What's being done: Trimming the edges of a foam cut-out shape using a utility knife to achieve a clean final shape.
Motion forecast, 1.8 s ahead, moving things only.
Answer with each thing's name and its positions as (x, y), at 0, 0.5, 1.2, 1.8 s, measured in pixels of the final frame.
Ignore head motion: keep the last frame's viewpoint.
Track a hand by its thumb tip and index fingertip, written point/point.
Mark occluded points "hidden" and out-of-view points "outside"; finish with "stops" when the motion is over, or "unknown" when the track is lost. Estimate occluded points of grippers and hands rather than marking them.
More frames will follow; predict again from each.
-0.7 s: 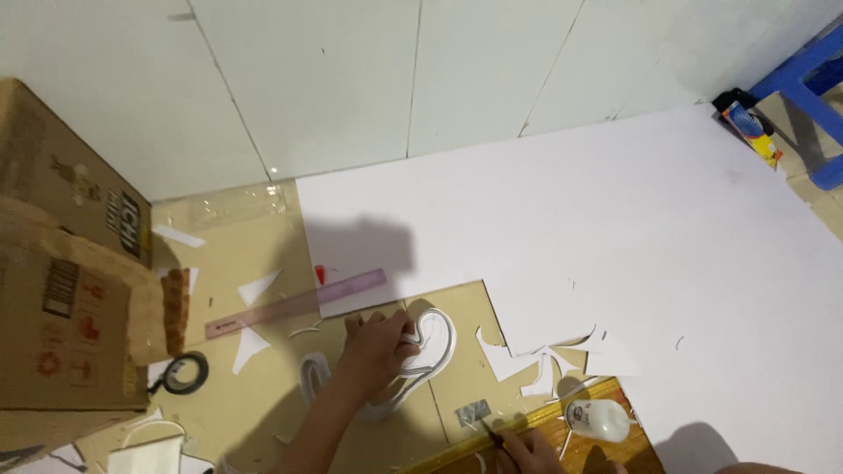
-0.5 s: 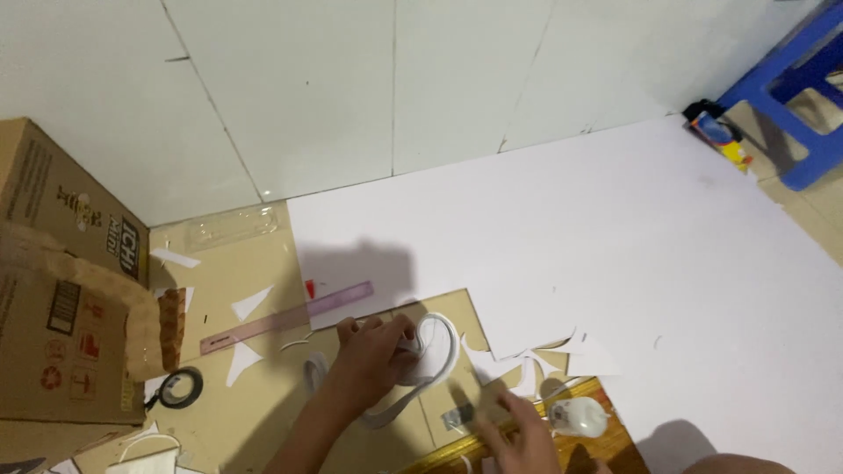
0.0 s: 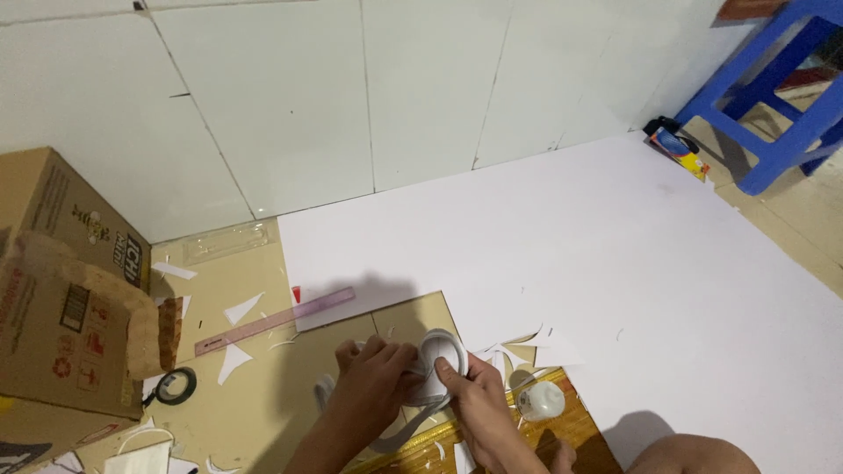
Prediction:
white foam cut-out shape: (425, 386) (423, 402) (447, 395) (466, 393)
left hand: (414, 380)/(414, 365) (409, 397)/(411, 389) (438, 345)/(449, 326) (460, 344)/(464, 326)
right hand: (439, 366)/(425, 360) (435, 378)/(424, 382) (447, 347)/(432, 345) (468, 343)/(454, 348)

